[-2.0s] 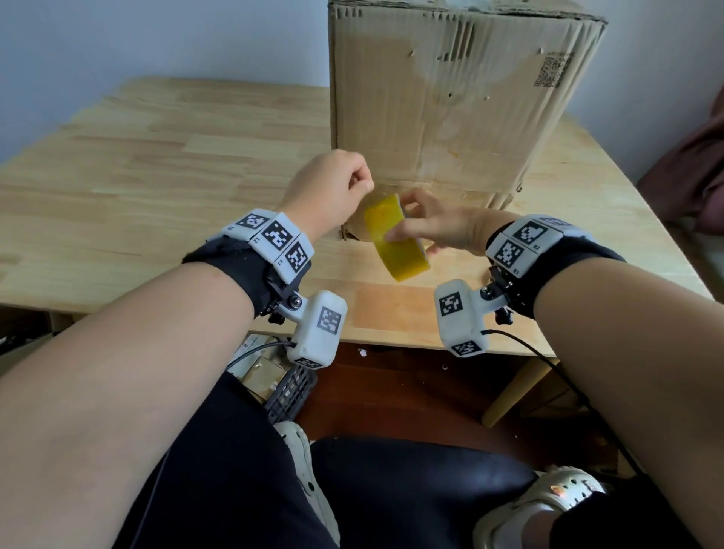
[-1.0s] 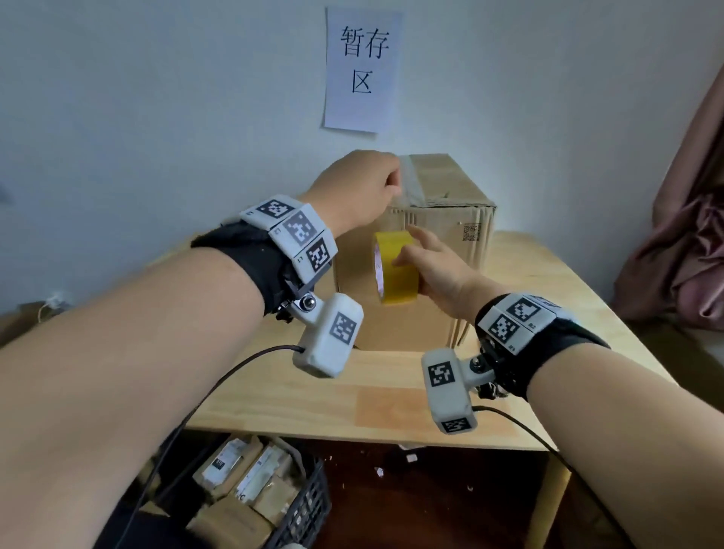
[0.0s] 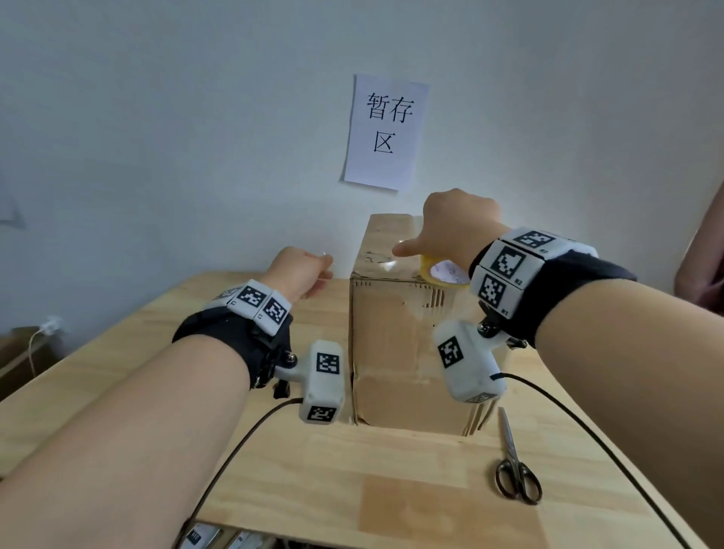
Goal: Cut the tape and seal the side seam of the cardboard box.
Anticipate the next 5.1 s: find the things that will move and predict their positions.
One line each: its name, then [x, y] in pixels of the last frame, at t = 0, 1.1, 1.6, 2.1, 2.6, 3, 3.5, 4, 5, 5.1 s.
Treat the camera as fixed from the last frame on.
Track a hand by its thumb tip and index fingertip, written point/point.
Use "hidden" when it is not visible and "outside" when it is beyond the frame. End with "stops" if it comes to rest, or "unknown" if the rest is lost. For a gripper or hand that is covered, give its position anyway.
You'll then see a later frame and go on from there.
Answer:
yellow tape roll: [446, 269] [471, 286] [492, 231] [483, 232] [478, 231] [474, 240] [448, 248] [440, 257] [437, 263] [438, 263]
left hand: [330, 256]/[329, 268] [345, 270]/[348, 280] [353, 261]/[335, 283] [352, 269]/[336, 282] [351, 274]/[333, 284] [357, 284]/[342, 296] [342, 264]/[332, 274] [340, 267]/[331, 275] [356, 288]/[345, 302] [354, 294]/[347, 306]
right hand: [394, 246]/[441, 235] [426, 250]/[465, 253] [409, 253]/[435, 249] [395, 261]/[429, 245] [395, 261]/[424, 248] [413, 226]/[418, 223] [425, 223]/[454, 211] [417, 234]/[440, 221] [405, 230]/[434, 221] [417, 227]/[438, 218]

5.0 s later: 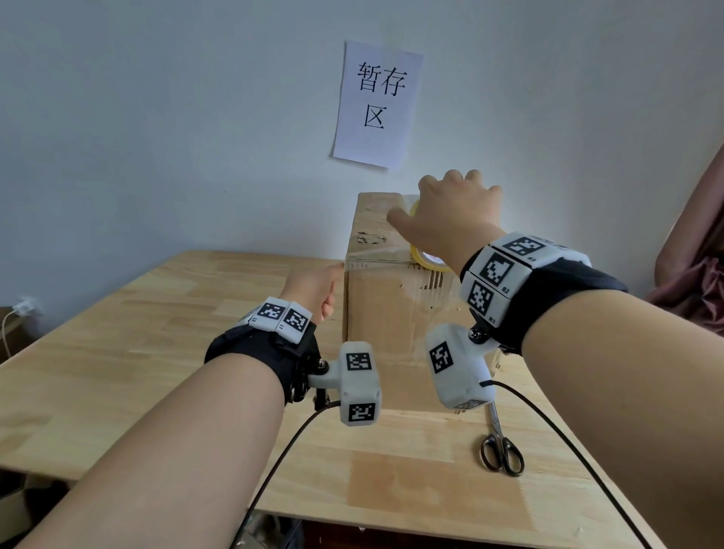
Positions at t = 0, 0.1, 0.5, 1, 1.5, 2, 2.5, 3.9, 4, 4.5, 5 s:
yellow tape roll: [431, 241] [432, 241] [433, 232] [433, 231] [432, 230] [432, 231] [429, 231] [436, 230] [435, 230] [424, 209] [460, 232]
left hand: [346, 266]/[336, 281] [345, 273]/[337, 285] [342, 279]/[344, 292] [330, 271]/[332, 262] [333, 305]/[354, 278] [334, 263]/[346, 232] [349, 280]/[361, 246] [359, 264]/[367, 248] [363, 269]/[367, 242] [362, 267]/[362, 245] [365, 268]/[369, 254]
right hand: [399, 205]/[428, 197] [411, 202]/[432, 194] [406, 214]/[429, 193] [410, 216]/[432, 193] [410, 216]/[435, 194] [410, 216]/[434, 194] [407, 215]/[432, 192] [407, 214]/[442, 193] [408, 218]/[441, 195] [400, 198]/[435, 167] [441, 233]/[464, 201]

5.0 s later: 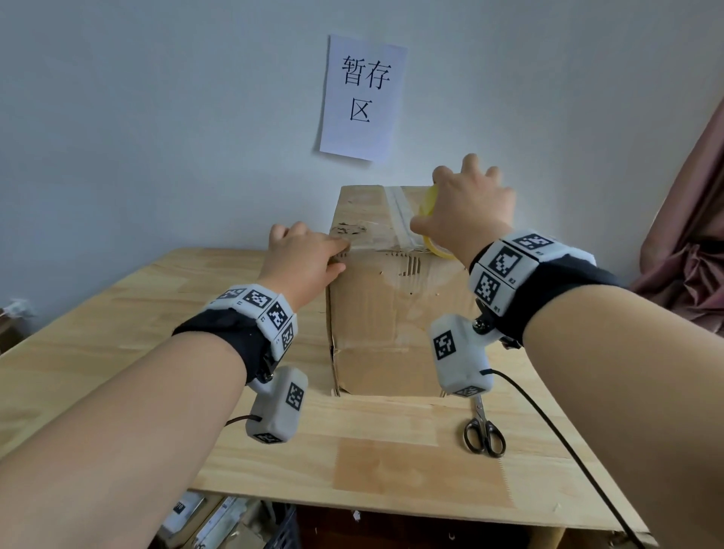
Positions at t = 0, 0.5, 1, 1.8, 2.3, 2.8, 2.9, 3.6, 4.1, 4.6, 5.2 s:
yellow tape roll: [436, 220] [452, 217] [454, 214] [419, 216] [418, 216] [440, 218] [440, 217] [442, 217] [446, 205] [452, 216] [458, 232]
left hand: [344, 256]/[348, 244] [379, 276]/[372, 241] [387, 264]/[388, 245] [372, 267]/[380, 238] [377, 273]/[377, 234] [373, 269]/[379, 236] [362, 266]/[362, 243] [384, 263]/[387, 238] [385, 267]/[387, 238] [404, 271]/[414, 239] [368, 260]/[360, 249]
right hand: [417, 220]/[439, 189] [415, 200]/[457, 175] [453, 198]/[477, 186] [459, 216]/[423, 154] [386, 182]/[427, 172] [413, 203]/[446, 176] [413, 204]/[446, 177] [407, 195]/[445, 173] [414, 195]/[462, 165] [428, 211]/[459, 178] [433, 213]/[466, 182]

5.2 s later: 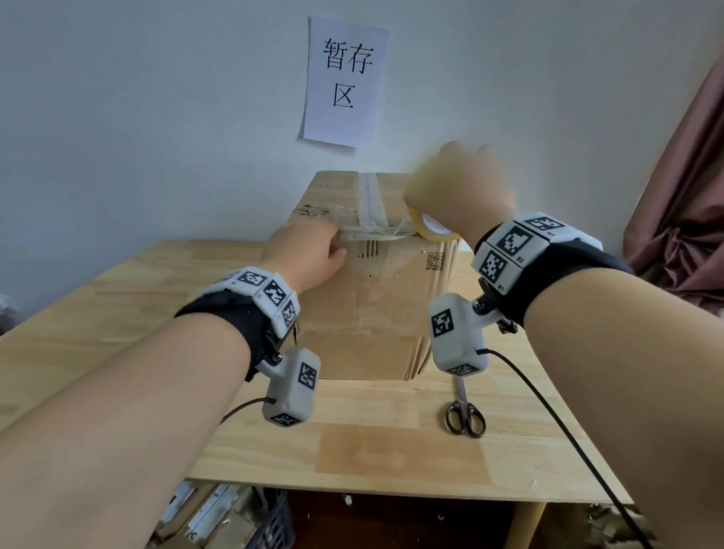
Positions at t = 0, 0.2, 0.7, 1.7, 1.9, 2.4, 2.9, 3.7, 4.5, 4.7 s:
yellow tape roll: [434, 215] [434, 215] [438, 197] [475, 204] [471, 200] [468, 203] [474, 207] [438, 206] [476, 234] [474, 231]
cardboard box: [369, 276] [369, 276] [369, 276] [369, 276] [369, 276] [369, 276] [369, 276] [328, 272] stops
left hand: [345, 245]/[338, 234] [385, 253]/[384, 227] [381, 249]/[395, 218] [406, 256]/[414, 223] [414, 256]/[417, 222] [331, 244]/[316, 230] [398, 243]/[400, 227] [378, 244]/[383, 219] [404, 272]/[403, 221] [407, 260]/[406, 220]
right hand: [408, 196]/[442, 165] [405, 198]/[436, 163] [408, 176]/[464, 163] [440, 200]/[491, 163] [437, 205]/[483, 166] [436, 212]/[477, 168] [452, 166]/[494, 168] [415, 169]/[455, 174] [445, 208]/[486, 200] [449, 202]/[486, 195]

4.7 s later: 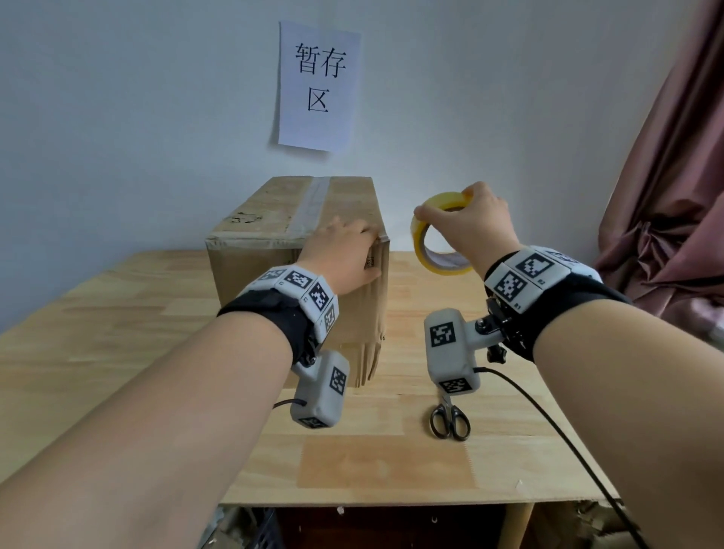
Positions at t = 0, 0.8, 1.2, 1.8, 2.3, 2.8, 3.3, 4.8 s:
yellow tape roll: [446, 233] [422, 298] [417, 297] [407, 316] stops
cardboard box: [303, 278] [303, 278] [303, 278] [303, 278] [300, 285] [312, 279] [351, 267] [388, 264]
left hand: [382, 264]/[380, 223] [369, 254]/[376, 220] [368, 254]/[373, 220] [361, 253]/[366, 233] [260, 262]/[244, 229] [322, 263]/[335, 222] [305, 248]/[313, 211] [330, 273]/[319, 225]
right hand: [420, 205]/[458, 197] [408, 260]/[439, 263] [427, 259]/[433, 270] [373, 249]/[365, 212] [355, 258]/[348, 236] [388, 230]/[363, 237] [384, 236]/[351, 222] [352, 250]/[363, 220]

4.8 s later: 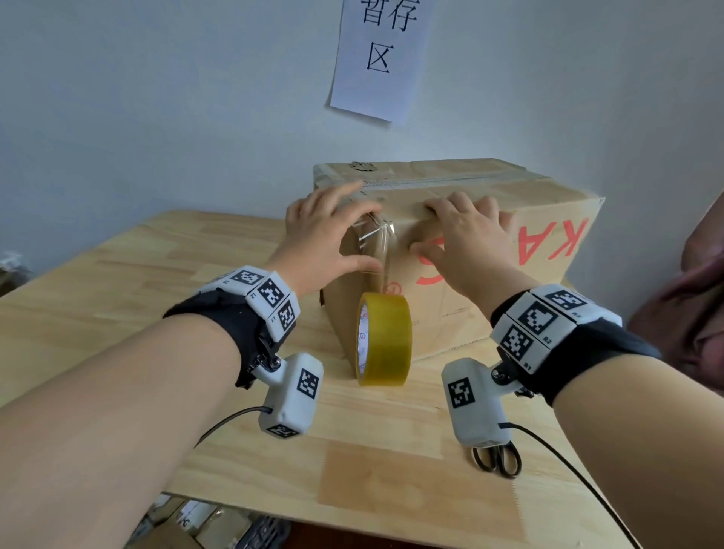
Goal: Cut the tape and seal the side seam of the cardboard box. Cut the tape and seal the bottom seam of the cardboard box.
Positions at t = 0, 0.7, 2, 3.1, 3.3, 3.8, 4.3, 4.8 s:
yellow tape roll: [384, 338] [384, 338] [384, 338] [343, 297] [337, 298] [329, 297] [328, 299] [272, 353]
cardboard box: [447, 258] [444, 244] [440, 250] stops
black-handled scissors: [494, 451] [494, 451] [480, 405] [410, 284] [411, 282] [390, 272] [394, 271] [376, 352]
left hand: [383, 264]/[377, 204] [343, 243]/[308, 241] [447, 336]/[451, 329] [342, 259]/[329, 263] [335, 252]/[330, 257] [334, 252]/[322, 260] [329, 250]/[322, 255] [284, 319]/[274, 310]
right hand: [412, 239]/[430, 204] [377, 219]/[392, 196] [494, 420]/[492, 420] [395, 302]/[412, 293] [399, 297]/[409, 290] [382, 288]/[384, 276] [387, 292]/[385, 276] [364, 372]/[378, 355]

